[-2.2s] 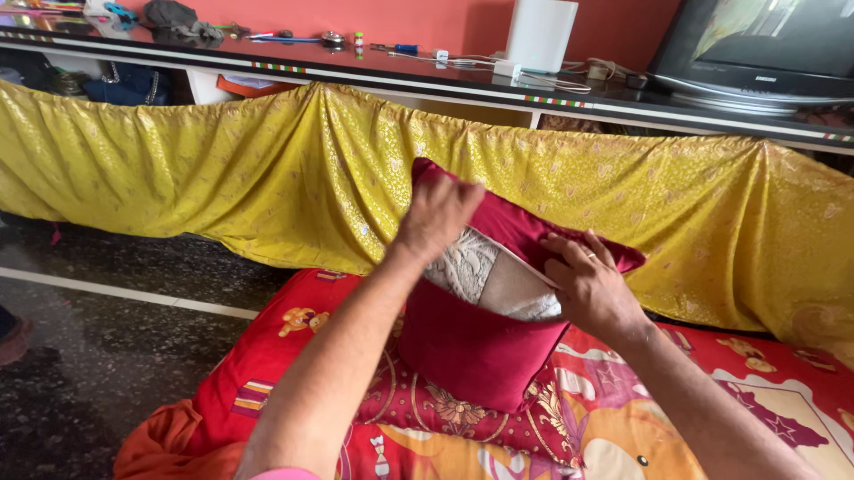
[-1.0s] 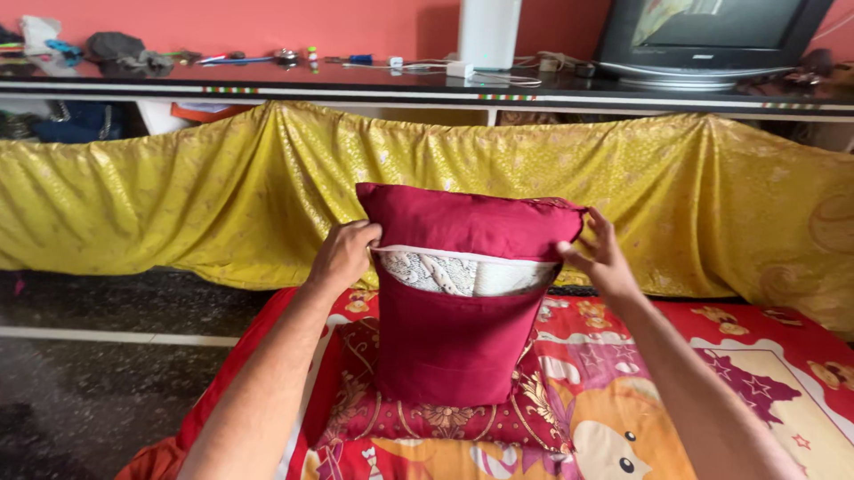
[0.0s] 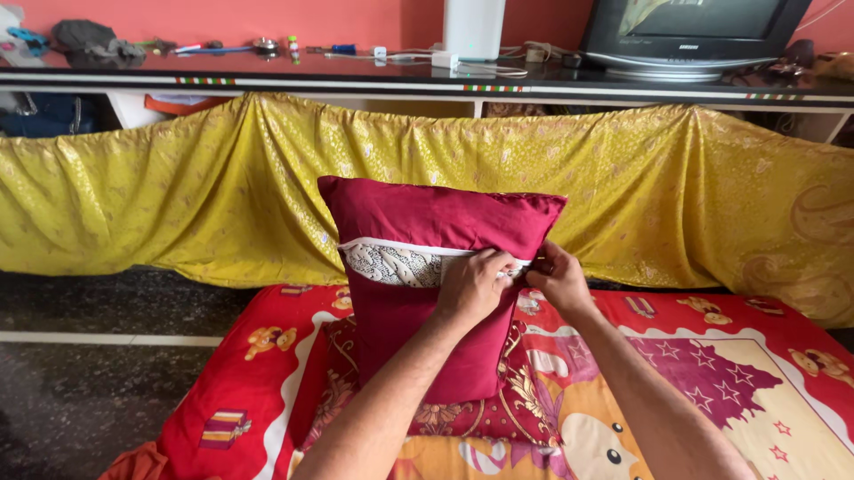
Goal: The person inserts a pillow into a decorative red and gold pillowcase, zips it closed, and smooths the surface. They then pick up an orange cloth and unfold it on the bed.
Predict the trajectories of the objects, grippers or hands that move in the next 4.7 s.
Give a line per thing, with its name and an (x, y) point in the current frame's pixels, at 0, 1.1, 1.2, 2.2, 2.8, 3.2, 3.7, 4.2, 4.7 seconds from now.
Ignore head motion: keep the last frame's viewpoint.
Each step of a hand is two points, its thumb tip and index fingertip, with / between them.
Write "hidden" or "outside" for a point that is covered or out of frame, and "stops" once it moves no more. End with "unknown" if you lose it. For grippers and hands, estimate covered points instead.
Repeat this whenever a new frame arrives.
left hand: (509, 276)/(509, 268) (516, 290)/(508, 280) (509, 295)/(502, 283) (514, 296)/(502, 296) (512, 288)/(506, 291) (514, 294)/(507, 286) (516, 295)/(509, 294) (528, 292)/(511, 295) (519, 292)/(508, 292)
right hand: (528, 276)/(523, 244) (527, 281)/(525, 256) (529, 275)/(524, 255) (525, 288)/(523, 261) (523, 291)/(527, 271) (535, 289)/(525, 281) (524, 294)/(529, 272) (525, 299)/(529, 272) (527, 289)/(525, 274)

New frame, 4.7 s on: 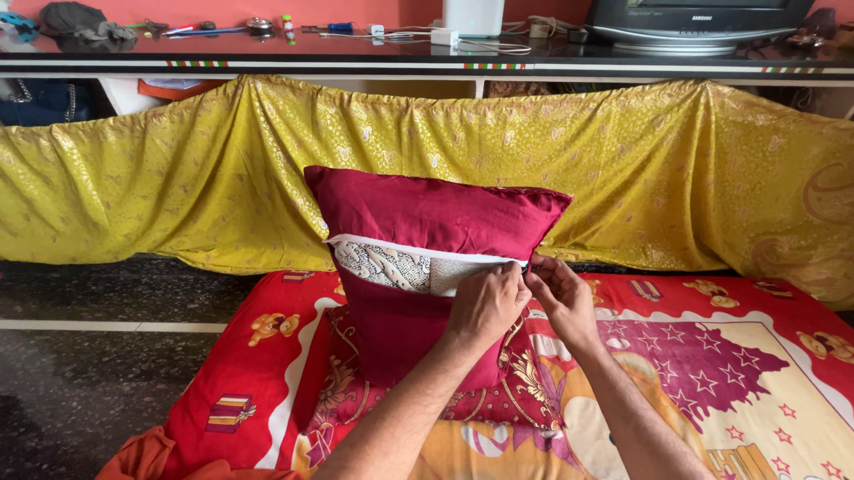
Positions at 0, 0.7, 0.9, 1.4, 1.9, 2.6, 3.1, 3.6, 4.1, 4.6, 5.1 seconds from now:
pillow in red and gold pillowcase: (427, 277) (420, 278) (420, 278) (445, 277) (453, 274) (454, 274) (455, 280) (448, 288) (448, 287) (437, 304) (437, 301)
left hand: (523, 280)/(512, 280) (508, 272)/(501, 273) (513, 265)/(504, 268) (488, 261)/(477, 260) (467, 264)/(459, 267) (455, 305)/(449, 271) (363, 236)/(360, 233) (388, 294)/(389, 239) (402, 235)/(403, 229) (376, 305)/(385, 296) (391, 298)/(382, 277)
right hand: (531, 277)/(530, 261) (519, 272)/(518, 259) (519, 265)/(525, 258) (542, 259)/(545, 254) (545, 257)/(550, 246) (517, 273)/(506, 257) (544, 267)/(533, 253) (533, 274)/(524, 264) (529, 275)/(518, 266) (502, 274)/(493, 268) (504, 269)/(495, 264)

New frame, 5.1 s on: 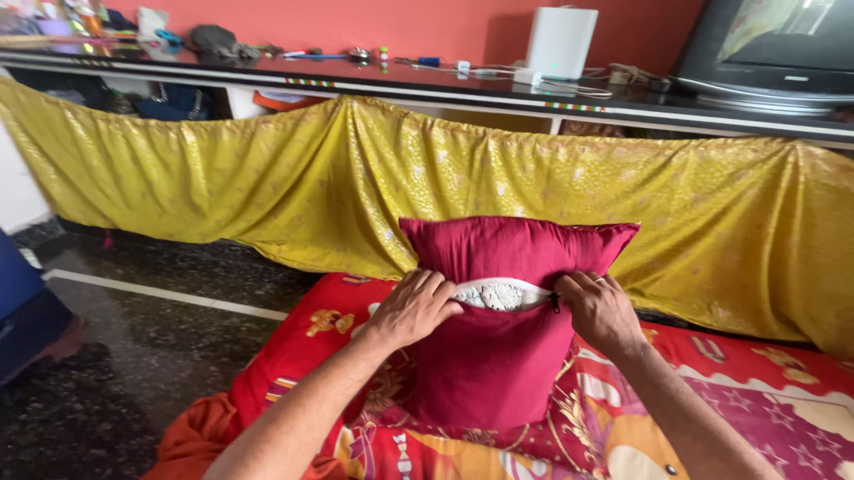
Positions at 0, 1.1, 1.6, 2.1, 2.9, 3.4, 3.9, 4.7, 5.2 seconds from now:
left hand: (455, 308)/(449, 287) (499, 300)/(493, 293) (527, 303)/(520, 293) (532, 303)/(531, 285) (513, 284)/(517, 284) (506, 283)/(504, 283) (510, 287)/(506, 285) (449, 269)/(437, 270) (483, 341)/(449, 275)
right hand: (571, 296)/(562, 290) (553, 297)/(551, 290) (550, 299)/(545, 293) (549, 303)/(545, 285) (549, 287)/(553, 282) (558, 288)/(563, 282) (528, 300)/(531, 286) (566, 310)/(573, 291) (562, 305)/(569, 293)

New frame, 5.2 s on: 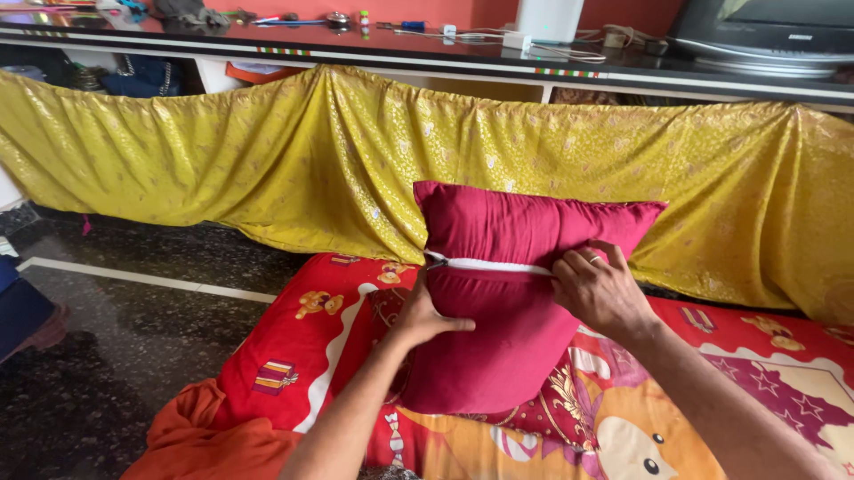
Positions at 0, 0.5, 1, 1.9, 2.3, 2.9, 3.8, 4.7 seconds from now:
pillow in red and gold pillowcase: (502, 296) (512, 244) (457, 320) (465, 344) (464, 339) (451, 347) stops
left hand: (473, 323)/(438, 256) (487, 252)/(470, 233) (474, 337)/(494, 324) (452, 380)/(460, 307) (444, 382)/(459, 313) (461, 351)/(444, 293) (464, 357)/(451, 315) (460, 348)/(447, 308)
right hand: (553, 284)/(560, 272) (597, 247)/(603, 239) (594, 307)/(560, 321) (529, 414)/(524, 418) (550, 400)/(547, 397) (544, 364)/(577, 364) (488, 302)/(500, 298) (567, 321)/(573, 341)

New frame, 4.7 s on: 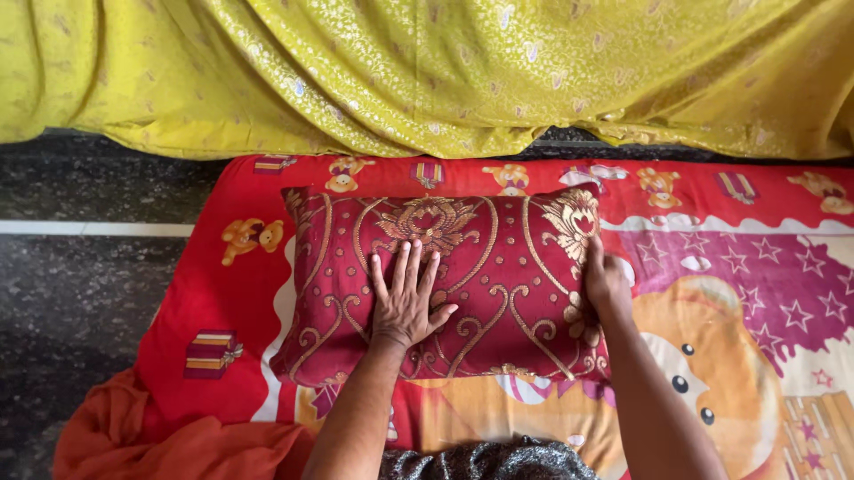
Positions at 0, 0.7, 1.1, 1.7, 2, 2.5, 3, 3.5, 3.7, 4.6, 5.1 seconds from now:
left hand: (455, 304)/(433, 250) (455, 304)/(435, 252) (452, 302)/(433, 249) (454, 305)/(433, 252) (453, 303)/(433, 249) (456, 305)/(437, 251) (453, 301)/(433, 249) (452, 302)/(434, 249) (452, 299)/(432, 248) (456, 298)/(433, 248) (460, 292)/(465, 250)
right hand: (597, 241)/(598, 259) (465, 292)/(484, 250) (490, 211)/(506, 199) (460, 272)/(473, 235) (494, 301)/(513, 258) (609, 304)/(622, 282) (455, 240)/(472, 202) (563, 194)/(572, 188) (556, 210)/(568, 195) (462, 340)/(491, 251) (477, 347)/(503, 259)

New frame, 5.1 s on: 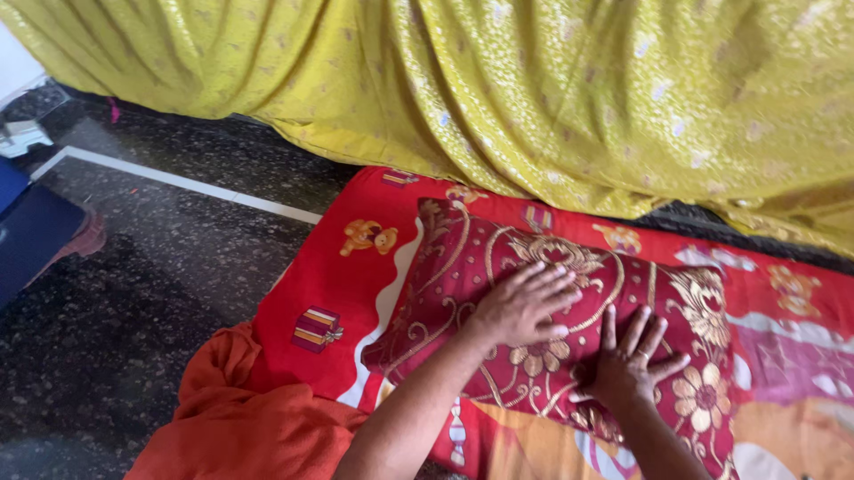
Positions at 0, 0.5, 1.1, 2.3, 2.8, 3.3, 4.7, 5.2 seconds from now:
pillow in red and gold pillowcase: (554, 329) (557, 325) (560, 330) (550, 326) (555, 321) (550, 324) (550, 311) (561, 318)
left hand: (567, 330)/(579, 289) (437, 234)/(433, 252) (420, 306)/(415, 330) (503, 312)/(484, 262) (433, 263)/(412, 255) (590, 344)/(589, 291) (449, 286)/(410, 263) (474, 298)/(448, 258)
right hand: (567, 392)/(612, 307) (569, 395)/(613, 306) (564, 396)/(612, 303) (559, 389)/(607, 301) (557, 384)/(606, 301) (560, 375)/(608, 300) (572, 383)/(612, 294) (688, 373)/(734, 355)

